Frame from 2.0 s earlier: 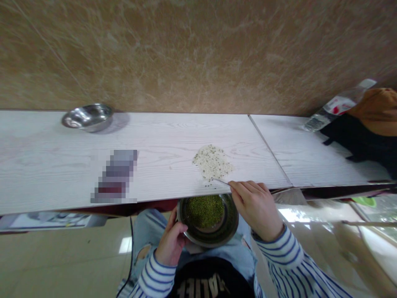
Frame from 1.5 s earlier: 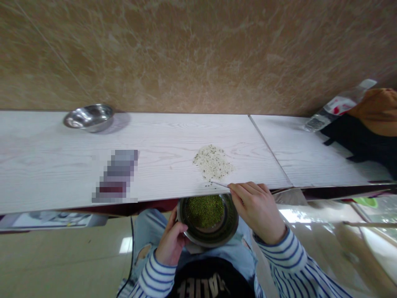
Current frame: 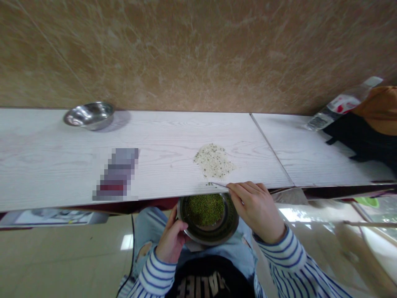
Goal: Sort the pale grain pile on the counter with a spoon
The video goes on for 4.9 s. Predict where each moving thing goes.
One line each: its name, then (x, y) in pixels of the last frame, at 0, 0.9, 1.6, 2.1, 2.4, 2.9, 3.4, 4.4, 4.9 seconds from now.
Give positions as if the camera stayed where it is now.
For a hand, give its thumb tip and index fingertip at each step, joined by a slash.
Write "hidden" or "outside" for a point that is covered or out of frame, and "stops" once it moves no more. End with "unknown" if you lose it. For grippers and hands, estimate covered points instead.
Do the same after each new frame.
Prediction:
steel bowl of green beans: (208, 218) (208, 219) (202, 218) (200, 218) (202, 217) (203, 215) (204, 214) (203, 216) (204, 218)
metal spoon: (220, 185) (220, 190) (234, 181) (203, 178) (205, 174) (216, 163) (226, 154) (216, 166) (229, 171)
left hand: (187, 223)/(182, 201) (186, 227)/(181, 202) (181, 226)/(175, 204) (181, 226)/(174, 203) (182, 225)/(175, 203) stops
right hand: (232, 192)/(226, 188) (231, 198)/(225, 194) (241, 192)/(238, 186) (208, 185)/(206, 183) (210, 179)/(209, 177) (221, 166)/(220, 165) (232, 161)/(230, 159) (225, 172)/(220, 169) (238, 178)/(233, 175)

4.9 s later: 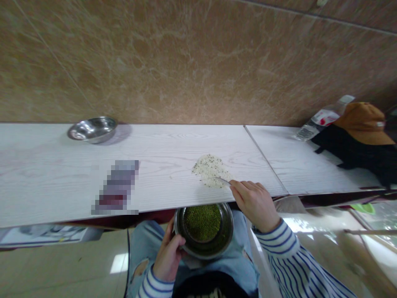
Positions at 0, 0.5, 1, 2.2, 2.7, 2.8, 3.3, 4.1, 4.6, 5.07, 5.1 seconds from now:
metal spoon: (226, 181) (226, 185) (229, 189) (234, 189) (234, 189) (236, 190) (237, 192) (233, 188) (231, 192) stops
right hand: (234, 188)/(230, 185) (234, 192)/(230, 188) (237, 196)/(233, 192) (242, 195)/(238, 191) (243, 197)/(239, 193) (245, 199)/(240, 195) (246, 199)/(242, 196) (243, 194)/(238, 190) (241, 197)/(236, 193) (243, 201)/(238, 197) (244, 201)/(238, 197)

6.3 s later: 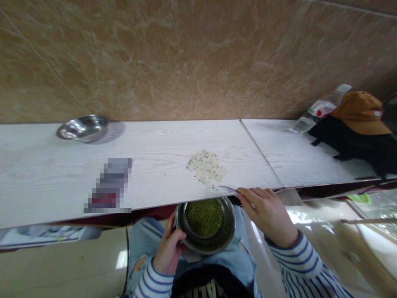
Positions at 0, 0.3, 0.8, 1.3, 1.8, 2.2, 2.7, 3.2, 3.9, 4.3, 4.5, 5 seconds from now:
metal spoon: (231, 189) (231, 189) (230, 192) (221, 187) (225, 178) (226, 181) (226, 185) (226, 187) (223, 192) (230, 185) stops
right hand: (240, 196)/(236, 193) (240, 197)/(236, 193) (240, 199)/(236, 195) (230, 190)/(225, 189) (233, 183)/(230, 180) (234, 187)/(231, 184) (234, 191)/(231, 188) (235, 193)/(231, 191) (233, 199)/(229, 195) (238, 191)/(234, 189) stops

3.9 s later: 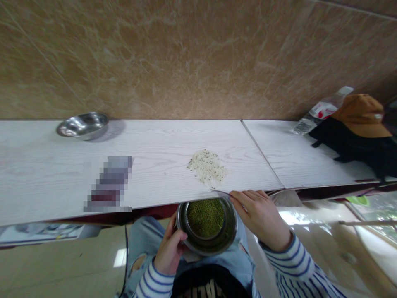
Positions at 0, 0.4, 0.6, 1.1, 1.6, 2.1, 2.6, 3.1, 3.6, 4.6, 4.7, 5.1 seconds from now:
metal spoon: (224, 193) (230, 185) (229, 184) (229, 185) (226, 190) (231, 184) (229, 187) (228, 188) (227, 190) (223, 188) stops
right hand: (234, 199)/(229, 196) (239, 192)/(235, 190) (238, 191)/(234, 188) (236, 192)/(233, 190) (235, 197)/(231, 194) (239, 192)/(235, 189) (237, 193)/(233, 190) (238, 193)/(233, 190) (237, 196)/(232, 193) (233, 195)/(229, 192) stops

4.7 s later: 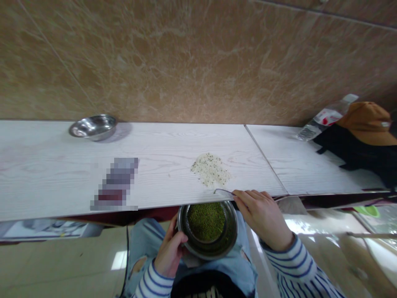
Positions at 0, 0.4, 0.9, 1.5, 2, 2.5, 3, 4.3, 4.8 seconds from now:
steel bowl of green beans: (207, 228) (207, 228) (206, 229) (206, 229) (201, 228) (203, 228) (202, 229) (198, 228) (198, 228)
metal spoon: (226, 191) (226, 193) (225, 194) (220, 198) (217, 185) (219, 178) (216, 177) (208, 181) (207, 184)
left hand: (186, 236)/(180, 211) (187, 235)/(180, 211) (185, 235)/(179, 210) (184, 237)/(178, 211) (180, 235)/(174, 212) (181, 234)/(175, 211) (181, 235)/(175, 211) (176, 234)/(172, 211) (175, 233)/(170, 211)
right hand: (237, 198)/(233, 195) (237, 199)/(232, 196) (235, 199)/(230, 195) (230, 204)/(226, 201) (226, 191)/(222, 189) (228, 186)/(225, 183) (224, 183)/(222, 180) (216, 185)/(213, 183) (216, 188)/(213, 188)

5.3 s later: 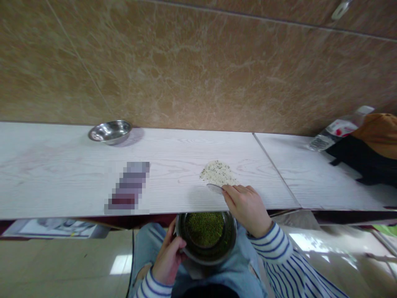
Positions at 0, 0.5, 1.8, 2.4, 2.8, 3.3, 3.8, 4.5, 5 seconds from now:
metal spoon: (218, 187) (222, 187) (223, 192) (222, 194) (222, 196) (223, 186) (219, 190) (220, 194) (217, 200)
right hand: (226, 192)/(223, 191) (230, 194)/(227, 192) (232, 197)/(228, 195) (232, 199)/(228, 197) (231, 202)/(227, 200) (231, 194)/(228, 192) (228, 194)/(224, 193) (228, 199)/(224, 196) (226, 204)/(221, 202)

